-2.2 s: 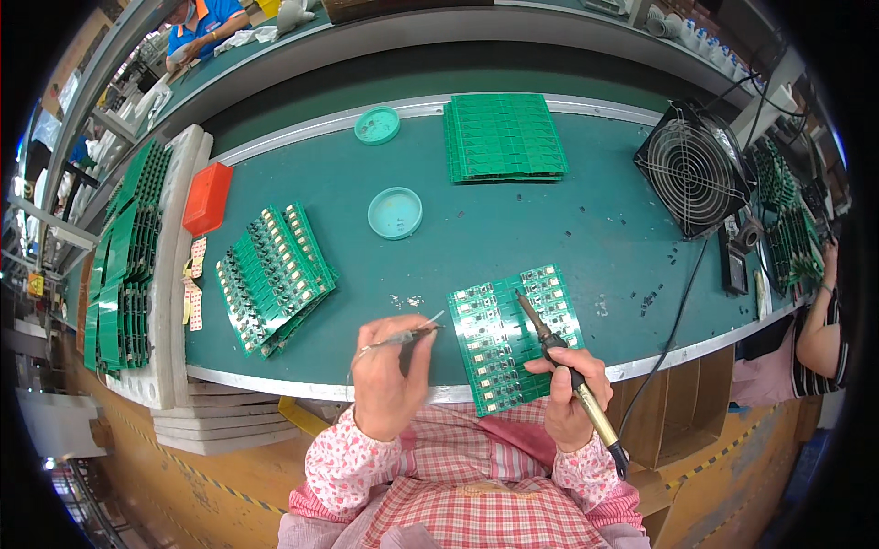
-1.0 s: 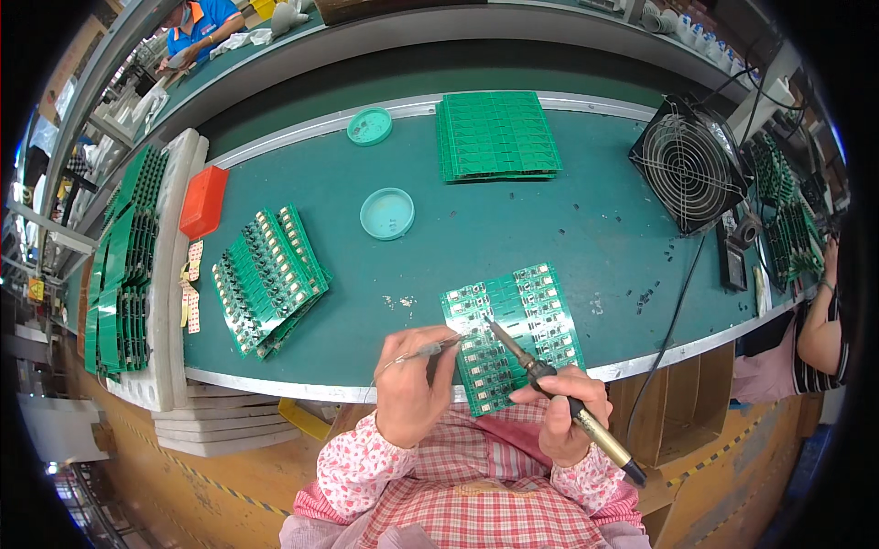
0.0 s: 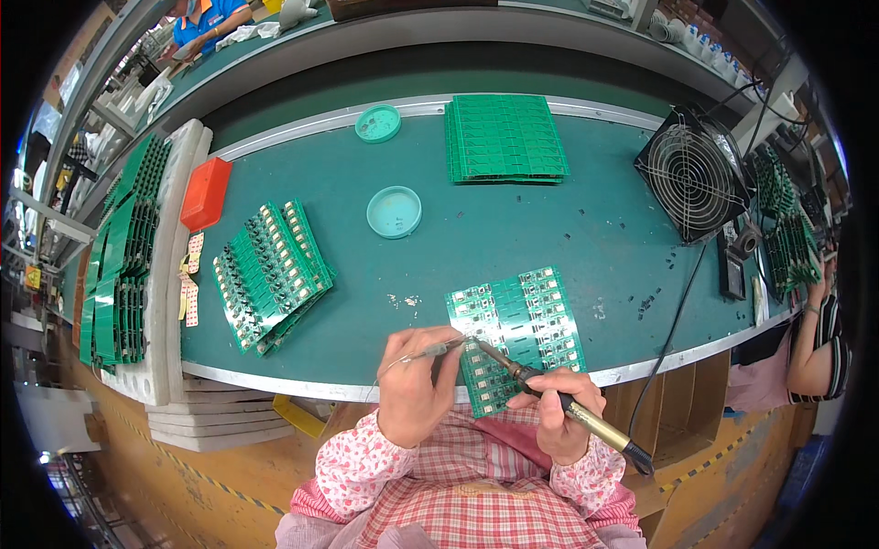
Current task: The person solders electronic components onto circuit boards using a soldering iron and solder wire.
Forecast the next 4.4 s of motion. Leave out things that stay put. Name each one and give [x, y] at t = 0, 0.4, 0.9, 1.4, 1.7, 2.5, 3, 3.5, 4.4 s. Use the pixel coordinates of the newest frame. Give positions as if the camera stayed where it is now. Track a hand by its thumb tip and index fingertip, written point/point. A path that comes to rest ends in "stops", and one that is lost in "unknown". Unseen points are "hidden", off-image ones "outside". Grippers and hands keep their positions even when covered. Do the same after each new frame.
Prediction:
soldering iron: [552, 397] [549, 394] [547, 398] [553, 380] [529, 359] [538, 366] [552, 383] [563, 392] [556, 409]
metal tweezers: [433, 351] [434, 351] [434, 352] [429, 351] [369, 336] [378, 330] [401, 346] [430, 354] hidden
solder wire: [406, 359] [407, 360] [407, 359] [401, 359] [358, 339] [361, 335] [381, 351] [404, 360] hidden
right hand: [536, 390]/[533, 382] [529, 386]/[528, 378] [524, 397]/[524, 386] [529, 378]/[537, 360] [508, 367]/[513, 341] [517, 364]/[521, 345] [525, 378]/[535, 366] [539, 389]/[549, 374] [539, 415]/[543, 400]

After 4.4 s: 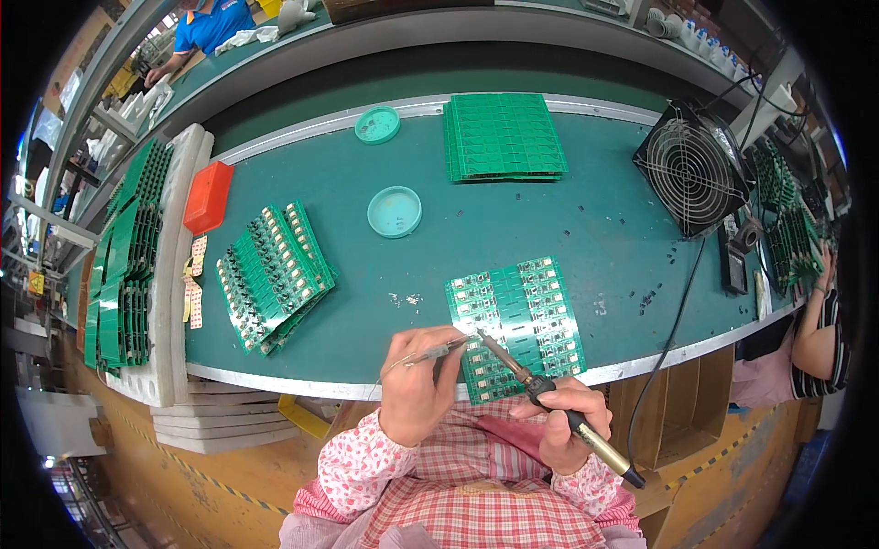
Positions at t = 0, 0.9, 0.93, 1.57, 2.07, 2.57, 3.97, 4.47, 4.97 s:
soldering iron: [558, 405] [552, 394] [552, 393] [555, 395] [551, 399] [554, 405] [545, 349] stops
metal tweezers: hidden [435, 353] [436, 353] [437, 352] [438, 352] hidden [380, 326] stops
solder wire: hidden [408, 358] [408, 358] [409, 358] [410, 358] hidden [363, 331] stops
right hand: [541, 411]/[545, 396] [534, 385]/[533, 379] [534, 385]/[532, 379] [528, 387]/[530, 378] [516, 389]/[520, 378] [516, 396]/[524, 380] [520, 357]/[529, 329] stops

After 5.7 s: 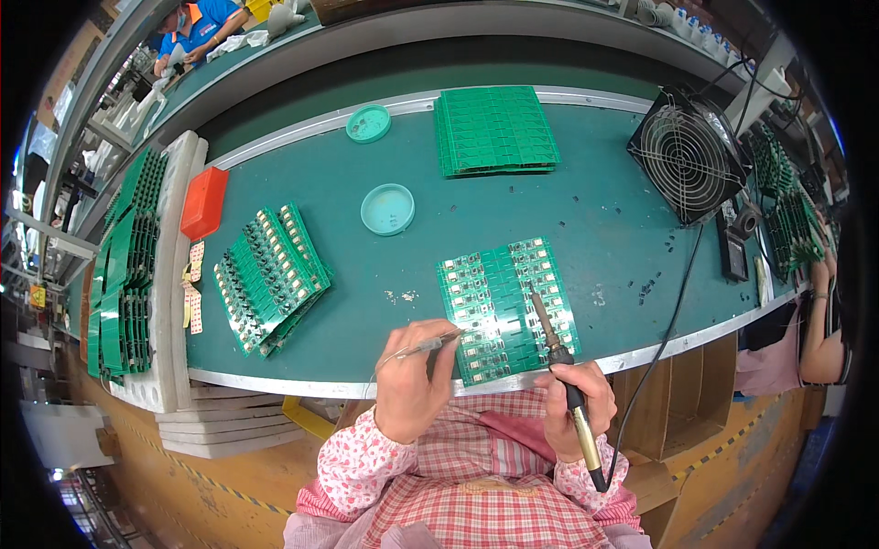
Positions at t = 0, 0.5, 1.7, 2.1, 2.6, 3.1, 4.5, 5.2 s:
soldering iron: [571, 386] [567, 390] [554, 390] [549, 386] [546, 390] [571, 393] [564, 340] [564, 345]
metal tweezers: [427, 344] [431, 345] hidden [435, 345] [436, 344] [438, 342] [367, 338] [394, 347]
solder wire: [402, 351] [405, 351] hidden [407, 351] [407, 349] [407, 348] [357, 338] [378, 350]
right hand: [546, 381]/[558, 366] [541, 386]/[553, 371] [535, 386]/[540, 376] [525, 378]/[529, 370] [514, 387]/[520, 379] [550, 385]/[551, 375] [536, 340]/[543, 331] [537, 343]/[546, 335]

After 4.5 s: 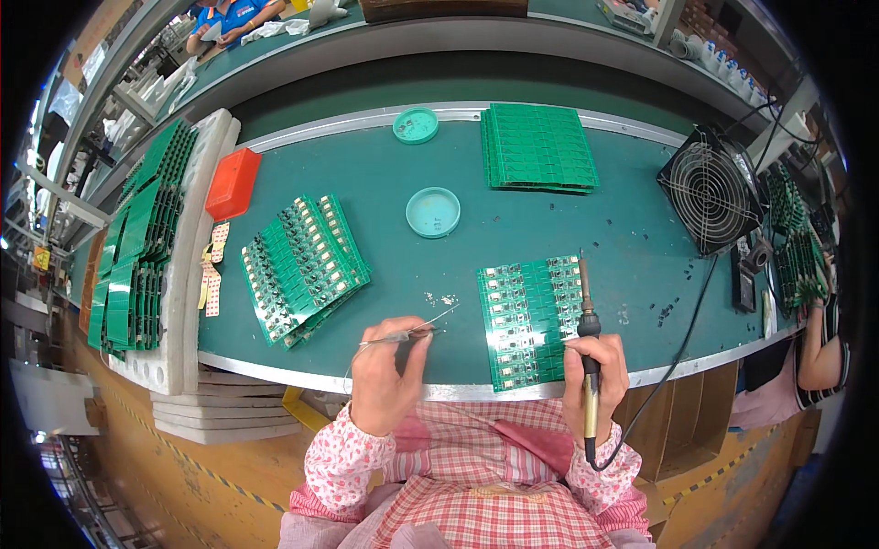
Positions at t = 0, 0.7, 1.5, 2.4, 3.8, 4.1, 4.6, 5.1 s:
soldering iron: [591, 354] [591, 359] [606, 397] [601, 417] [581, 406] [575, 409] [589, 415] [569, 357]
metal tweezers: [398, 338] [425, 349] [458, 362] [464, 363] [466, 364] [468, 365] [471, 364] [442, 358]
solder wire: [389, 338] [410, 351] [436, 366] [441, 365] [441, 364] [441, 365] [442, 364] [423, 361]
right hand: [564, 352]/[573, 344] [565, 355]/[576, 348] [589, 392]/[592, 383] [593, 418]/[592, 405] [559, 397]/[560, 396] [554, 398]/[557, 396] [560, 406]/[562, 403] [542, 373]/[554, 343]

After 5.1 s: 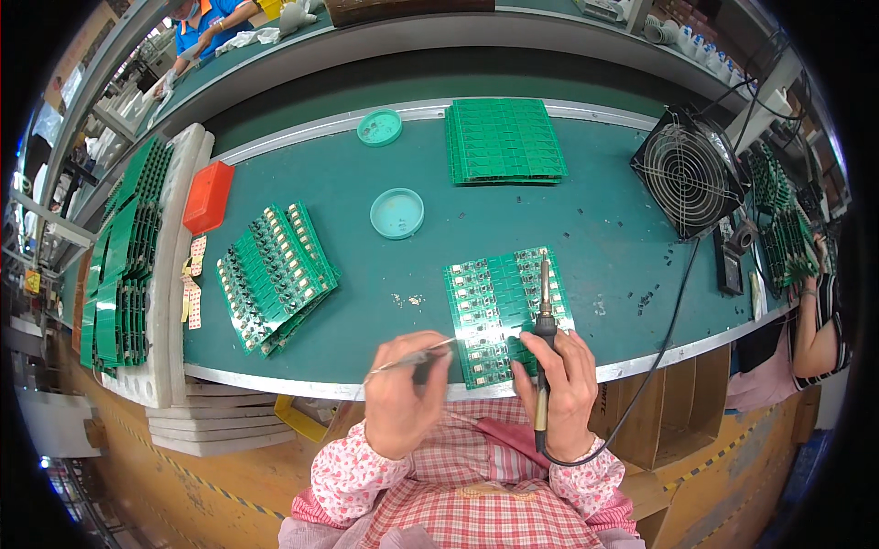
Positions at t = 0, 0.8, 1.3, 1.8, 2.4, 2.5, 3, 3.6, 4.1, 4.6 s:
soldering iron: [545, 351] [548, 342] [547, 343] [561, 354] [581, 391] [581, 390] [574, 411] [569, 410] [552, 399] [546, 404]
metal tweezers: [413, 358] [370, 337] [375, 334] [384, 340] [429, 356] [429, 356] hidden hidden hidden [437, 355]
solder wire: [394, 362] [364, 337] [364, 339] [377, 340] [405, 361] [406, 360] hidden hidden hidden [410, 357]
green circuit board panel: [510, 316] [502, 300] stops
left hand: [438, 357]/[437, 344] [397, 335]/[391, 326] [398, 332]/[392, 323] [408, 338]/[405, 329] [450, 354]/[452, 342] [451, 353]/[452, 342] unknown
right hand: [519, 369]/[528, 338] [528, 352]/[531, 324] [527, 351]/[530, 326] [537, 355]/[547, 336] [560, 383]/[567, 372] [560, 384]/[567, 373] [555, 413]/[564, 399] [548, 411]/[555, 398] [528, 391]/[531, 385] [518, 399]/[525, 388]

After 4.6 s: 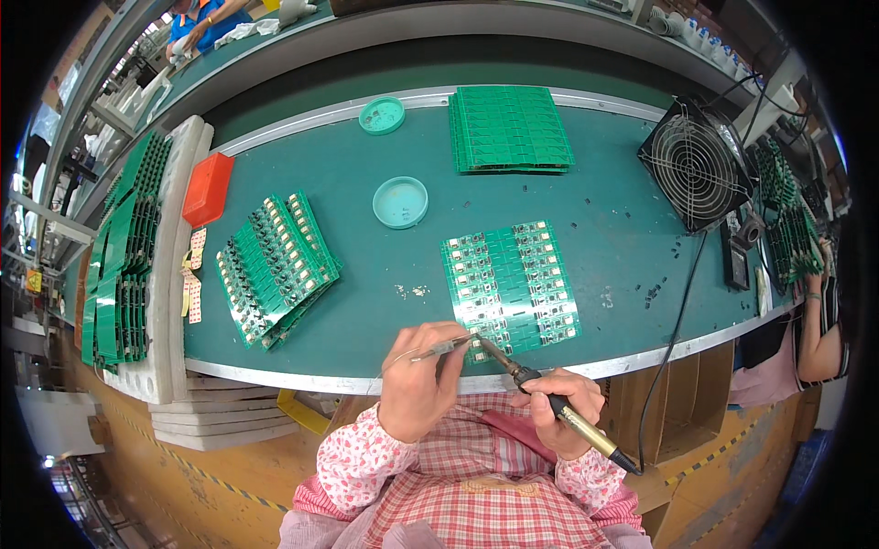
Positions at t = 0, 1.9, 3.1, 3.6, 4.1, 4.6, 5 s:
soldering iron: [552, 398] [580, 374] [579, 377] [578, 377] [579, 378] [575, 416] [572, 417]
metal tweezers: [441, 347] [363, 329] [377, 338] [436, 360] [441, 362] stops
solder wire: [413, 350] [355, 332] [371, 339] [413, 365] stops
left hand: [459, 348]/[461, 335] [397, 331]/[390, 319] [402, 334]/[401, 325] [457, 359]/[458, 345] [460, 359]/[461, 346] unknown
right hand: [524, 393]/[531, 382] [562, 370]/[567, 356] [558, 367]/[565, 357] [556, 369]/[563, 358] [557, 371]/[565, 361] [563, 423]/[565, 403] [553, 421]/[557, 409]

